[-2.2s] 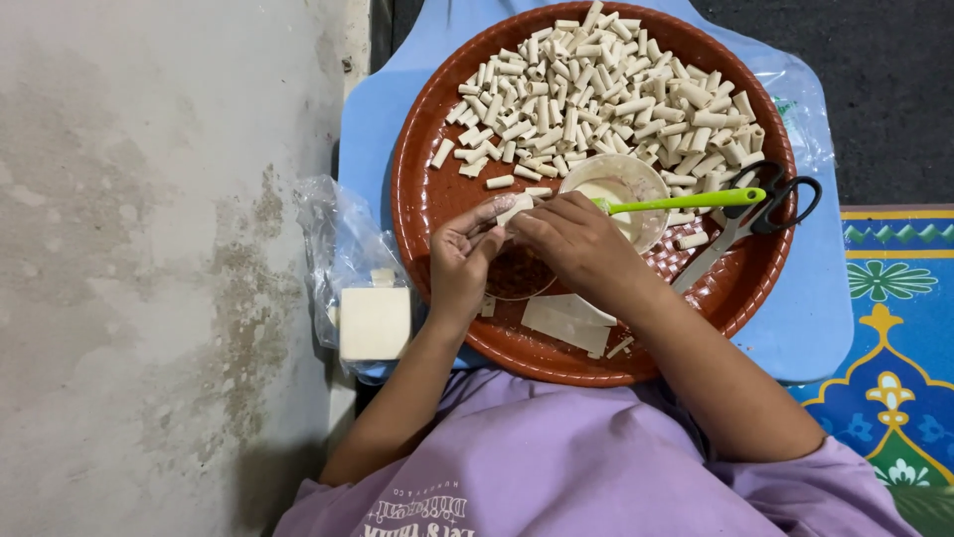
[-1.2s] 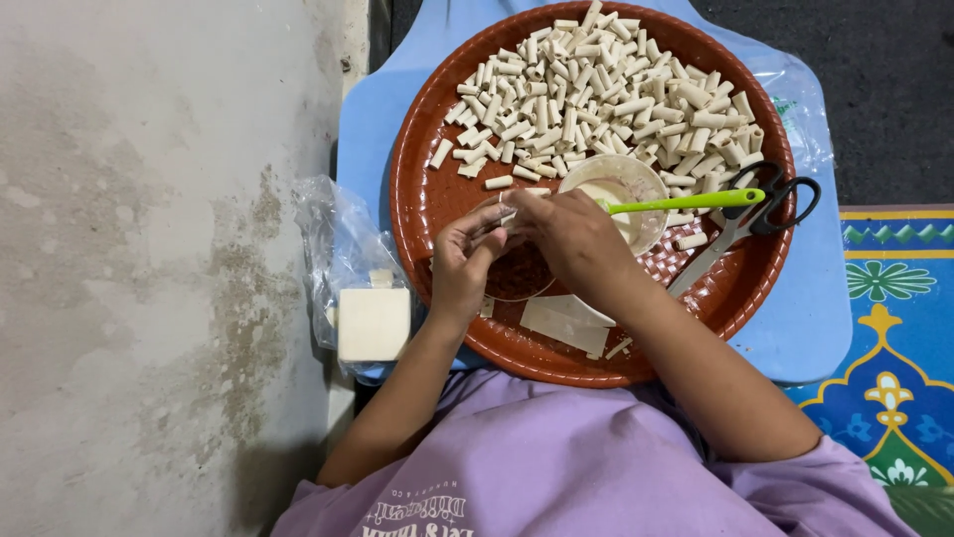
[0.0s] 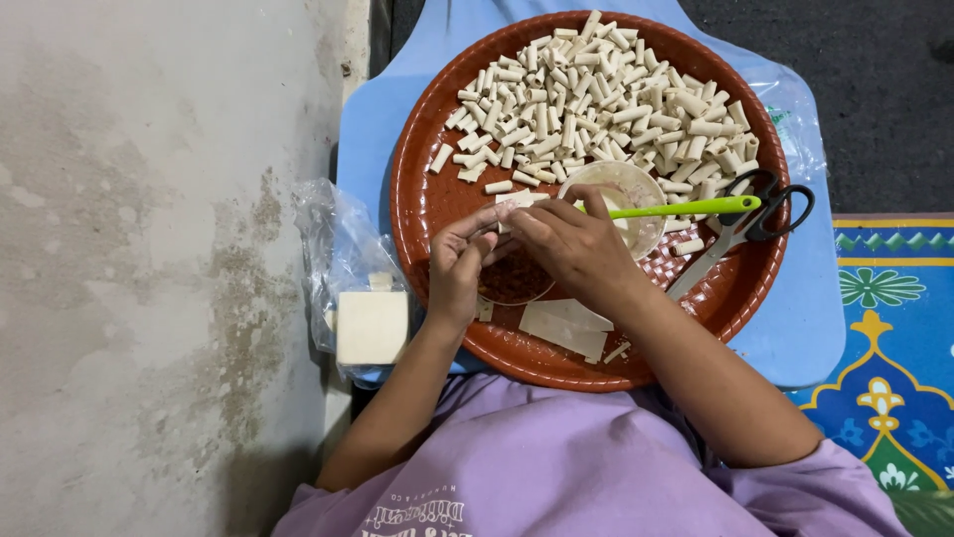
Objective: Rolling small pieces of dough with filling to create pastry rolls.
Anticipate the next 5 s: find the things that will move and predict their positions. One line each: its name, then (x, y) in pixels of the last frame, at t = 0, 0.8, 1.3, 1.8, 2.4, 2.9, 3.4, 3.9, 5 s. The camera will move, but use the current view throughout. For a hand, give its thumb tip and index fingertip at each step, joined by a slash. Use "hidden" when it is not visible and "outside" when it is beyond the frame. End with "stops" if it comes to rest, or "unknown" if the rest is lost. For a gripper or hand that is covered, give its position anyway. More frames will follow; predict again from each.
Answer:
white dough wrapper: (511, 207) (515, 201) (524, 227) (530, 225) (503, 202) (517, 200) (538, 190) (564, 200) (571, 200)
green silicone pastry brush: (674, 209) (674, 209) (674, 209) (674, 209) (674, 209) (671, 204) (664, 215) (717, 203) (731, 193)
left hand: (495, 232)/(504, 206) (506, 227)/(466, 187) (508, 231)/(458, 189) (510, 232)/(463, 183) (485, 221)/(430, 187) (499, 214)/(457, 175) (521, 203)/(479, 168) (544, 220)/(533, 197) (557, 219)/(549, 189)
right hand: (521, 226)/(507, 205) (529, 226)/(531, 191) (524, 244)/(513, 196) (516, 248)/(516, 190) (563, 239)/(530, 196) (680, 207)/(718, 176) (675, 213)/(665, 212) (783, 187)/(770, 187) (812, 193)/(796, 187)

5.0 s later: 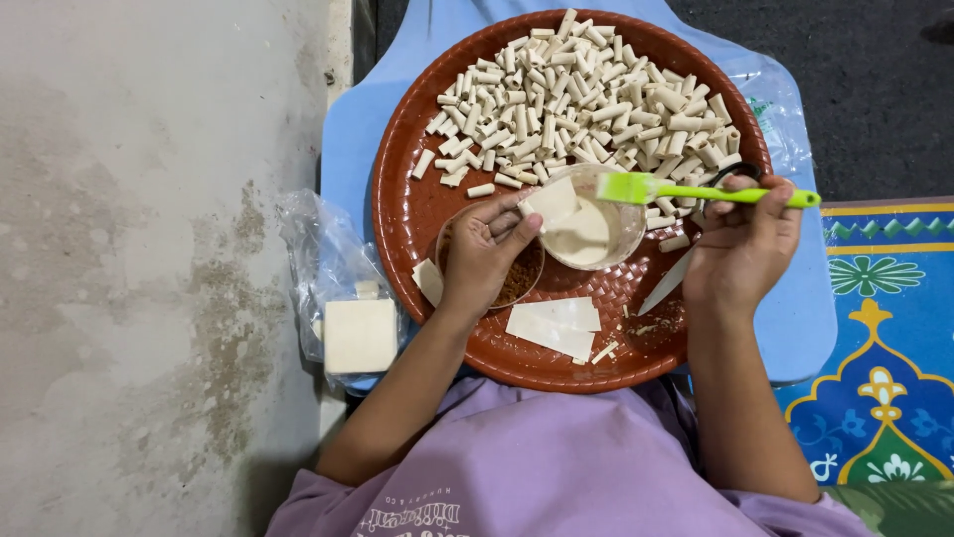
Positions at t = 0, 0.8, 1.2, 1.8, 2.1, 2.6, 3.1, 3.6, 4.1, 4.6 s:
white dough wrapper: (550, 203) (550, 218) (557, 218) (554, 214) (558, 215) (557, 214) (559, 211) (560, 213) (555, 208) (569, 199)
green silicone pastry brush: (707, 192) (672, 204) (695, 202) (675, 204) (706, 199) (703, 211) (698, 213) (715, 209) (660, 213) (660, 213)
left hand: (536, 223)/(529, 193) (546, 242)/(539, 201) (545, 242)/(541, 200) (548, 242)/(541, 199) (547, 243)/(539, 200) (548, 237)/(537, 195) (545, 235)/(536, 191) (545, 237)/(536, 198) (543, 232)/(524, 194) (569, 218)/(544, 187)
right hand: (788, 189)/(772, 184) (748, 192)/(733, 185) (774, 191)/(760, 186) (752, 193)/(737, 186) (788, 196)/(774, 191) (782, 211)/(771, 199) (766, 204)/(754, 197) (785, 208)/(771, 200) (710, 211)/(807, 177) (562, 247)/(627, 189)

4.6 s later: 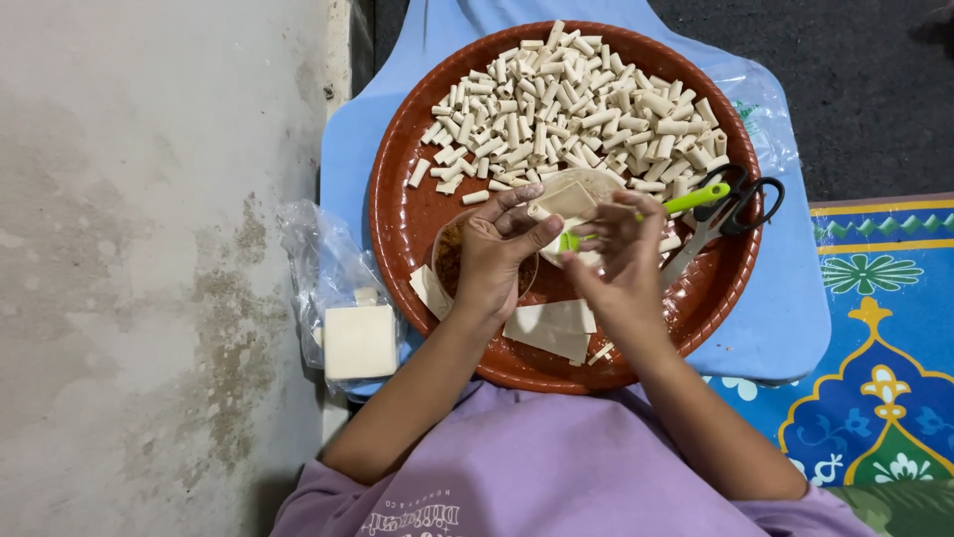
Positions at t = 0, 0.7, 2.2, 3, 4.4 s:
left hand: (562, 222)/(537, 193) (568, 232)/(542, 197) (566, 226)/(500, 180) (561, 215)/(507, 176) (575, 204)/(525, 163)
right hand: (556, 251)/(617, 192) (577, 229)/(633, 171) (577, 230)/(657, 172) (576, 259)/(563, 202) (572, 276)/(559, 199)

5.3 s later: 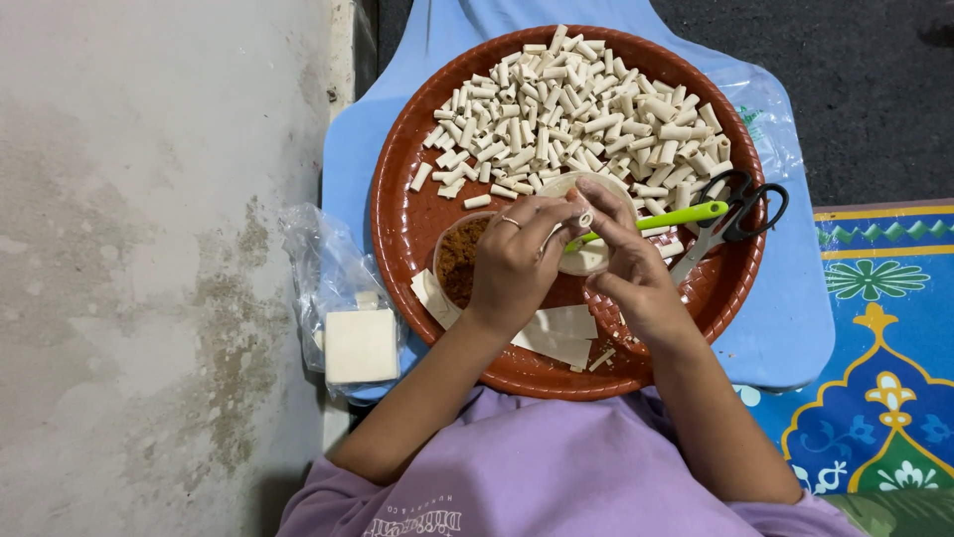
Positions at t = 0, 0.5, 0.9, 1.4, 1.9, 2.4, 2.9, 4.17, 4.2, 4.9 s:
white dough wrapper: (583, 221) (566, 218) (554, 215) hidden hidden hidden hidden hidden hidden hidden
white dough wrapper: (549, 340) (549, 340) (549, 340) (549, 340) (566, 340) (568, 338) (560, 230) (540, 217) (540, 217) (436, 204)
left hand: (579, 222)/(574, 214) (562, 219)/(562, 210) (571, 225)/(545, 207) (476, 144)/(404, 120) (544, 342)/(555, 319) (547, 344)/(552, 330) (545, 234)/(551, 214) (526, 220)/(528, 191) (526, 220)/(527, 190) (421, 203)/(406, 204)
right hand: (590, 282)/(573, 201) (586, 293)/(571, 202) (608, 271)/(628, 189) (604, 259)/(622, 190) (616, 261)/(630, 186) (618, 264)/(629, 188) (607, 267)/(574, 198) (628, 214)/(571, 215) (629, 218)/(568, 211) (509, 258)/(493, 230)

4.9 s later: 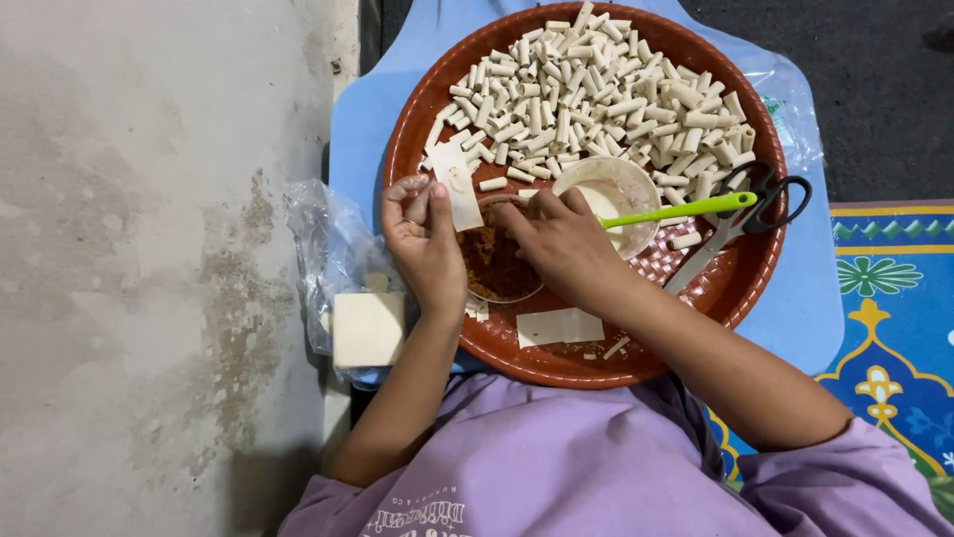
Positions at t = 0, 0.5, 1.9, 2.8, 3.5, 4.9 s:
white dough wrapper: (455, 186) (467, 182) (508, 190) stops
left hand: (436, 186)/(420, 187) (457, 203)/(449, 168) (497, 209)/(444, 158) (501, 208)/(449, 159) (508, 214)/(448, 155) (501, 216)/(450, 157)
right hand: (521, 247)/(506, 217) (525, 233)/(538, 174) (538, 211)/(580, 139) (537, 211)/(573, 147) (542, 205)/(584, 140) (521, 230)/(530, 174)

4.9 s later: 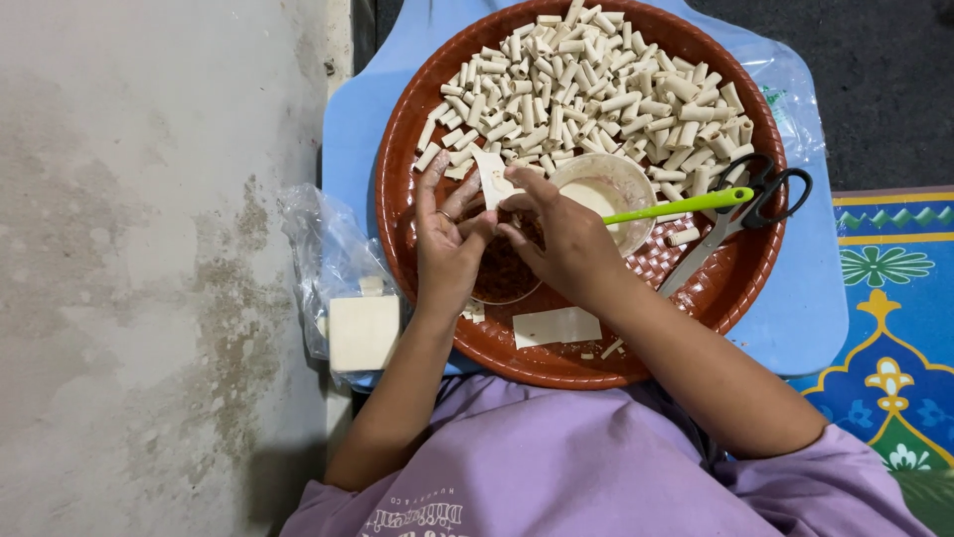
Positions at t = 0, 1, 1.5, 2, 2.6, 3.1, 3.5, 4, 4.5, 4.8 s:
left hand: (490, 215)/(436, 156) (482, 210)/(473, 172) (480, 210)/(471, 176) (477, 216)/(466, 181) (502, 214)/(480, 166) (495, 208)/(470, 168) (486, 208)/(460, 169) (488, 216)/(472, 175) (481, 218)/(469, 177) (503, 227)/(482, 179)
right hand: (510, 228)/(515, 171) (512, 226)/(513, 169) (522, 210)/(543, 147) (524, 212)/(545, 153) (516, 217)/(520, 161) (525, 204)/(561, 132) (524, 219)/(538, 150) (515, 219)/(517, 176) (515, 220)/(497, 195) (515, 211)/(536, 160)

